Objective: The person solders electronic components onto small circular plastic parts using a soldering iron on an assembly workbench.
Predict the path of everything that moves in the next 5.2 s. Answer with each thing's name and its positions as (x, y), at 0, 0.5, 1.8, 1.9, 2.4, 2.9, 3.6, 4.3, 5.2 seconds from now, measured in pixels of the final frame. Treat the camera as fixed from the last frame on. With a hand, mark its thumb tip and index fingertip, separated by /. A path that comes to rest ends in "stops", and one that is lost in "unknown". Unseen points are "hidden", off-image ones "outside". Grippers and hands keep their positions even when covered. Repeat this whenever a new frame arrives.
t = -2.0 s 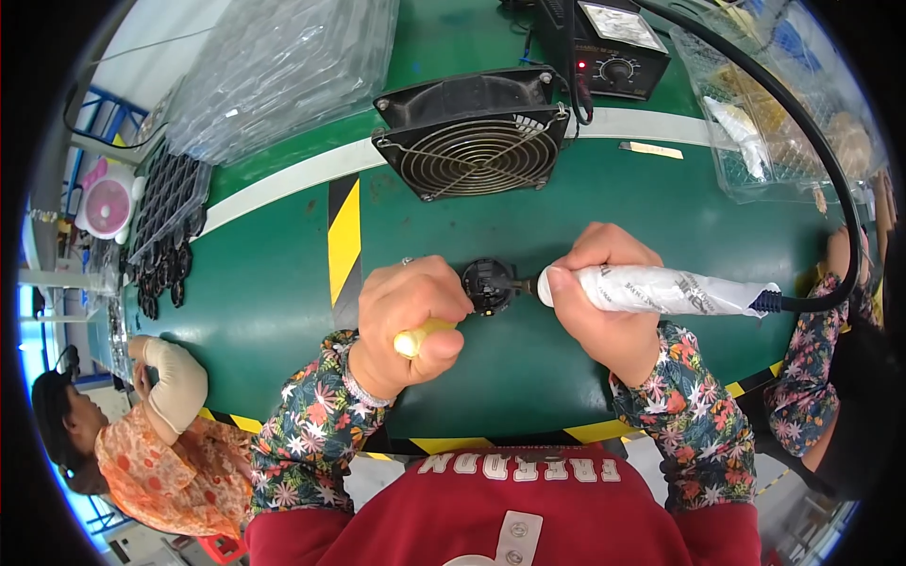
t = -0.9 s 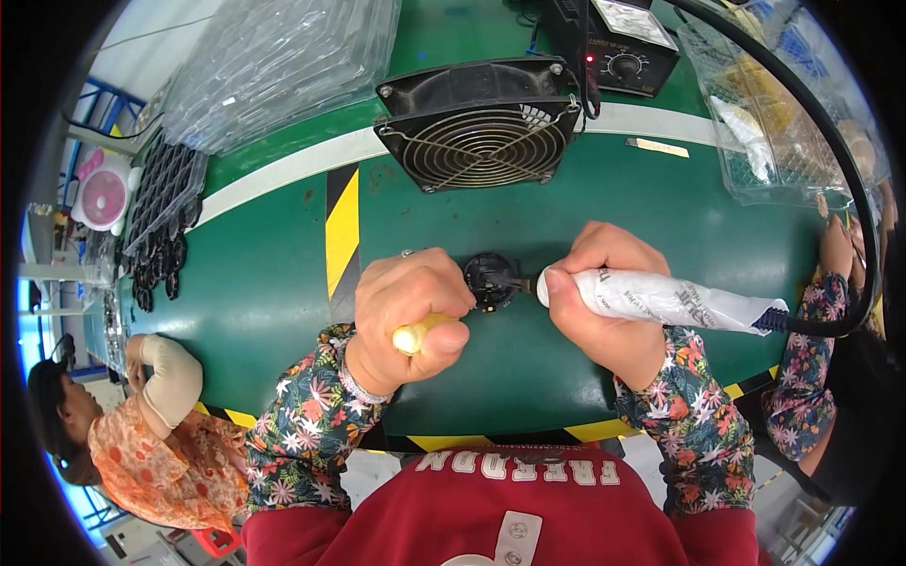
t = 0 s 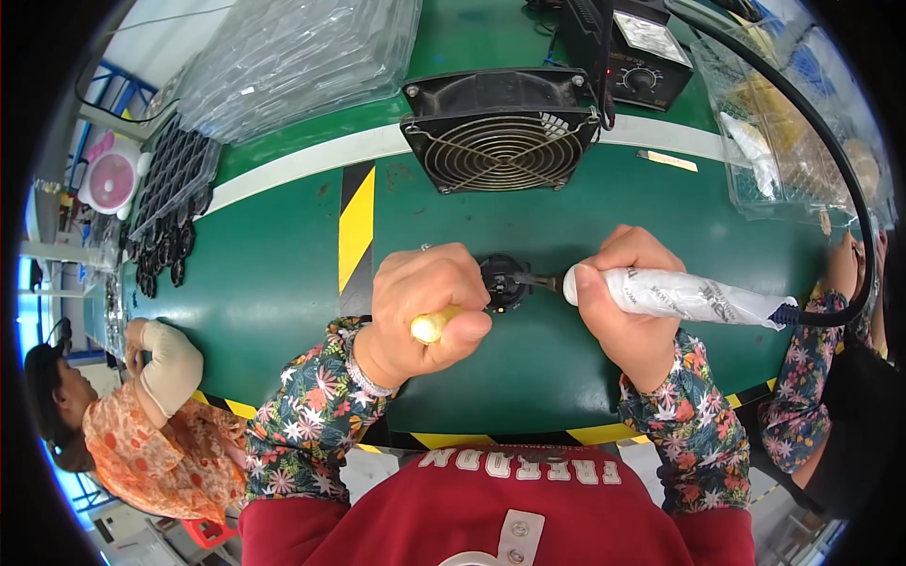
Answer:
soldering iron with white wrapped handle: (662, 293) (657, 301) (660, 307) (659, 309) (659, 305) (650, 301) (640, 327) (670, 290) (680, 288)
left hand: (492, 330)/(475, 302) (494, 332)/(474, 304) (518, 318)/(470, 310) (516, 315)/(468, 310) (510, 301)/(472, 301) (511, 302)/(471, 303) (512, 302)/(472, 301) (485, 321)/(494, 285) (486, 315)/(503, 281)
right hand: (579, 272)/(603, 282) (578, 277)/(601, 283) (577, 284)/(606, 294) (575, 286)/(603, 295) (575, 285)/(603, 291) (569, 283)/(596, 289) (558, 304)/(584, 303) (592, 264)/(614, 272) (605, 259)/(623, 261)

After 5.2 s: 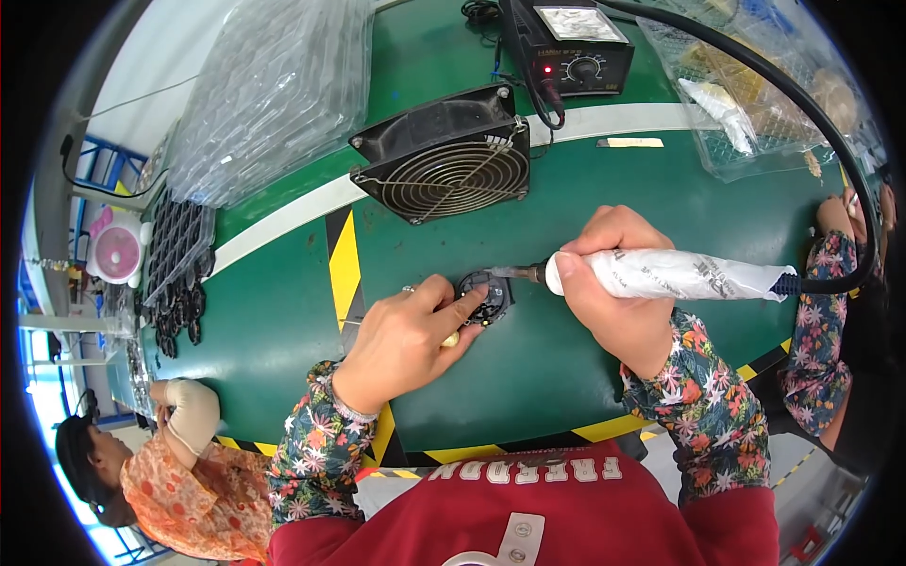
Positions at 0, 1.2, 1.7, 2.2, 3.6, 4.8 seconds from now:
soldering iron with white wrapped handle: (648, 273) (642, 274) (642, 275) (630, 279) (580, 295) (578, 310)
left hand: (476, 331)/(486, 297) (478, 332)/(481, 304) (477, 333)/(480, 305) (478, 334)/(482, 308) (465, 335)/(468, 312) (480, 339)/(474, 326)
right hand: (566, 260)/(584, 259) (559, 265)/(581, 267) (559, 266)/(580, 268) (549, 274)/(570, 276) (511, 288)/(542, 290) (525, 290)/(550, 281)

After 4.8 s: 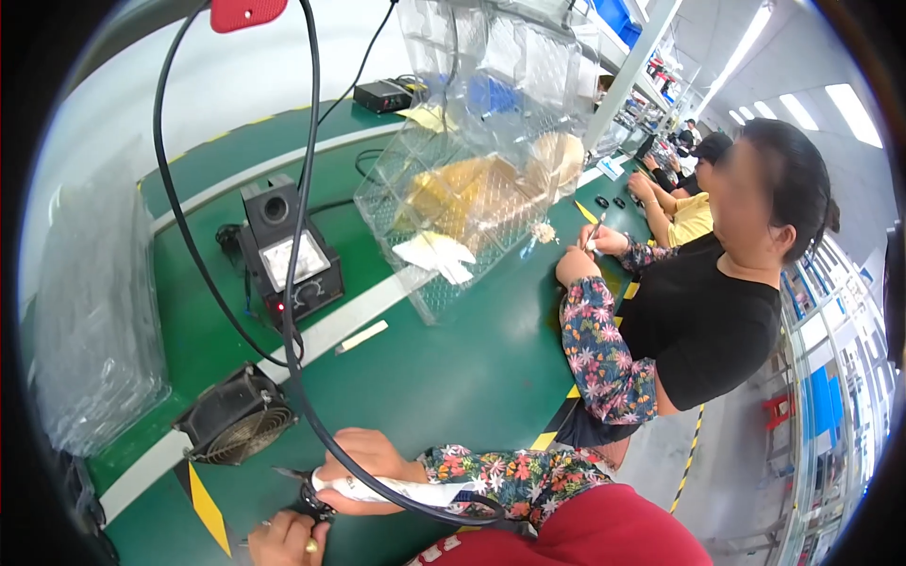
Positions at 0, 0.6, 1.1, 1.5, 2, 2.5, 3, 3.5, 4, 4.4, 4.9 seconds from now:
soldering iron with white wrapped handle: (371, 490) (376, 490) (377, 487) (375, 488) (378, 484) (378, 484) (379, 485) (362, 462) (359, 468) (385, 453) (385, 454)
yellow-handled pick tool: (296, 545) hidden hidden hidden hidden hidden hidden (293, 540) (286, 560) (289, 554) (294, 546)
left hand: (327, 530)/(317, 525) (327, 531)/(314, 533) (324, 541)/(316, 536) (327, 547)/(319, 540) (336, 552)/(318, 553) (316, 541)/(311, 538) (319, 541)/(313, 541) (332, 541)/(328, 517) (335, 530)/(325, 508) (336, 515)/(329, 498) (336, 522)/(329, 509)
right hand: (330, 492)/(341, 481) (333, 494)/(341, 478) (331, 492)/(335, 475) (334, 497)/(334, 479) (336, 497)/(341, 480) (338, 495)/(343, 479) (336, 494)/(339, 481) (322, 478)/(329, 468) (322, 486)/(326, 478) (335, 464)/(339, 456) (338, 465)/(340, 457)

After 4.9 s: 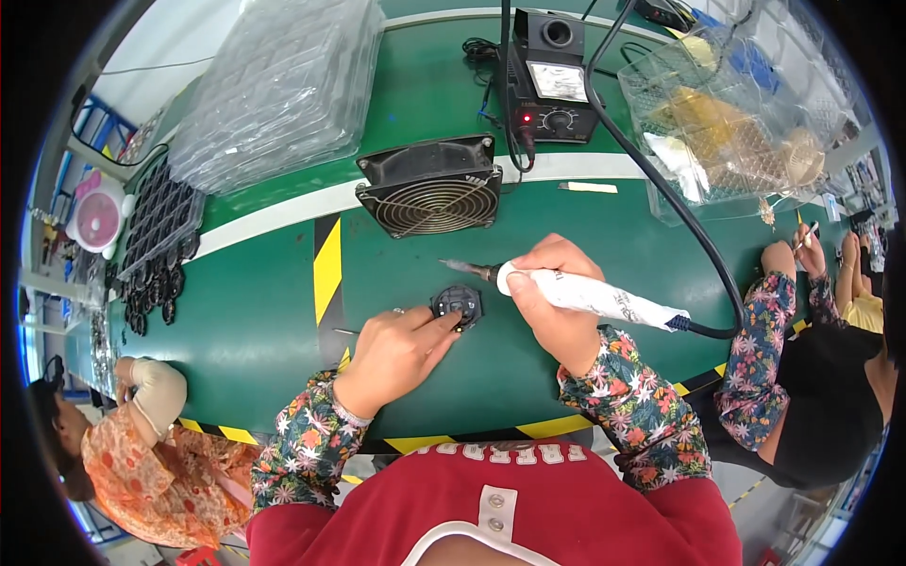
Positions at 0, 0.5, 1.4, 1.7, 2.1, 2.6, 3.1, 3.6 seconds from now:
soldering iron with white wrapped handle: (573, 291) (578, 291) (575, 293) (574, 294) (584, 301) (576, 315) stops
yellow-handled pick tool: (396, 340) (394, 340) (393, 342) (393, 340) (377, 336) (402, 294) (414, 301) (415, 306)
left hand: (457, 338)/(461, 321) (456, 341)/(456, 323) (453, 340)/(455, 323) (453, 341)/(453, 325) (420, 315)/(418, 303) (430, 275)/(428, 310) (446, 275)/(439, 307) (450, 279)/(442, 311)

